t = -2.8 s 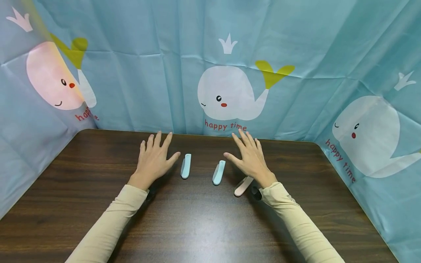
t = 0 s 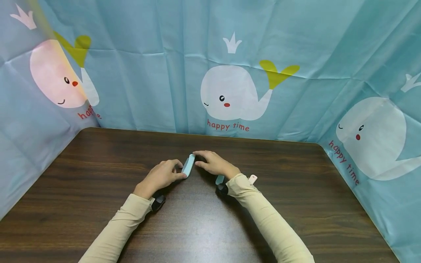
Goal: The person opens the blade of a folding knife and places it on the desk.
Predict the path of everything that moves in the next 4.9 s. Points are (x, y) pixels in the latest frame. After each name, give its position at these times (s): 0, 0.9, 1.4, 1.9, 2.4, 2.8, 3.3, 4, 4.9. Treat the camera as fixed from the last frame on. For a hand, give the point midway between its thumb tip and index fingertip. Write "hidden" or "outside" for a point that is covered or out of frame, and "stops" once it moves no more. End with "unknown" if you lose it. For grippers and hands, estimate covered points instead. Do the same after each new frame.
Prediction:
light blue folding knife: (189, 166) (192, 166) (194, 169) (199, 170) (204, 172) (208, 173) (209, 166) (211, 170) (212, 178)
left hand: (180, 173) (179, 178) (180, 178) (182, 176) (188, 176) (191, 175) (197, 167) (200, 171) (202, 177)
right hand: (189, 158) (196, 157) (198, 160) (204, 164) (211, 171) (214, 174) (217, 172) (216, 172) (209, 176)

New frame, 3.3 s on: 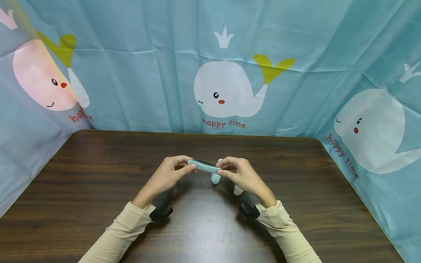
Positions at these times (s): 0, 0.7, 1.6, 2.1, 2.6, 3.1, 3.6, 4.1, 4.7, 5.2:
light blue folding knife: (204, 166) (206, 170) (207, 178) (208, 176) (208, 178) (208, 180) (205, 176) (203, 174) (203, 179) (204, 181)
left hand: (191, 167) (194, 171) (197, 178) (196, 178) (196, 179) (199, 179) (193, 175) (191, 174) (195, 182) (196, 184)
right hand: (212, 172) (211, 172) (204, 177) (206, 172) (204, 174) (204, 176) (213, 168) (212, 167) (209, 172) (208, 172)

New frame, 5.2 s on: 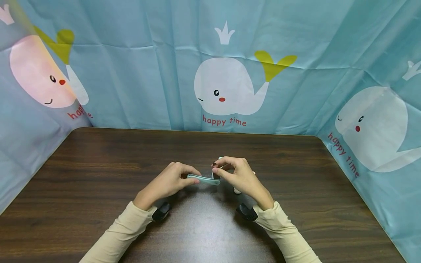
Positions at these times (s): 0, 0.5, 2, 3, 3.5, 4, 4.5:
light blue folding knife: (204, 179) (205, 182) (196, 163) (195, 158) (195, 162) (194, 165) (191, 165)
left hand: (196, 182) (196, 184) (186, 165) (184, 160) (184, 165) (180, 169) (176, 171)
right hand: (208, 171) (207, 172) (223, 160) (223, 161) (223, 161) (223, 162) (221, 156)

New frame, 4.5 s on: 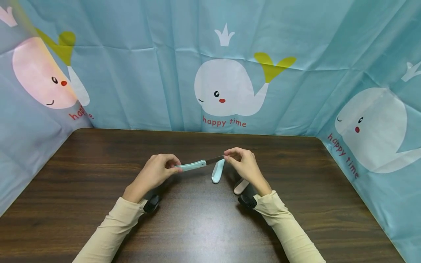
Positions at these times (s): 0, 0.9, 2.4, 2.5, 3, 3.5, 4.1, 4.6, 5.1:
light blue folding knife: (191, 166) (180, 158) stops
left hand: (176, 171) (164, 164) (180, 165) (183, 167) (196, 173) (204, 180) (205, 186) (203, 190) (200, 187)
right hand: (220, 156) (204, 144) (212, 153) (213, 154) (219, 159) (219, 166) (217, 166) (218, 168) (219, 172)

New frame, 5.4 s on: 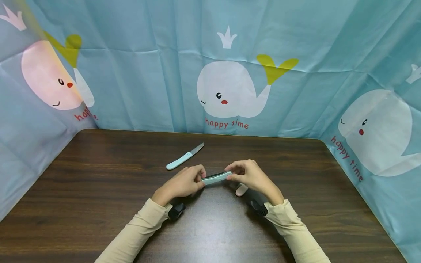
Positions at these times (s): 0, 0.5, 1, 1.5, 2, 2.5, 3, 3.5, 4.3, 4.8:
left hand: (200, 183) (205, 175) (210, 179) (212, 180) (211, 179) (210, 179) (210, 179) (212, 181) (209, 178) (210, 183)
right hand: (222, 176) (224, 177) (218, 178) (217, 180) (217, 176) (220, 174) (219, 172) (219, 173) (226, 164) (220, 171)

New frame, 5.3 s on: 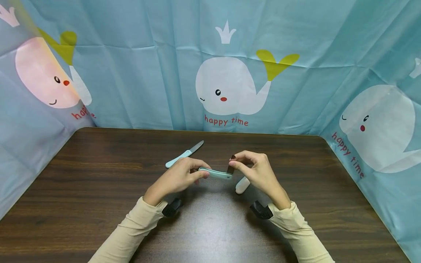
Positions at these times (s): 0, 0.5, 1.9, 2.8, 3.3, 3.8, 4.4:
light blue folding knife: (216, 173) (206, 167) (206, 173) (205, 160) (204, 162) (203, 167) (203, 160)
left hand: (206, 176) (197, 168) (199, 177) (198, 162) (198, 165) (195, 170) (198, 165)

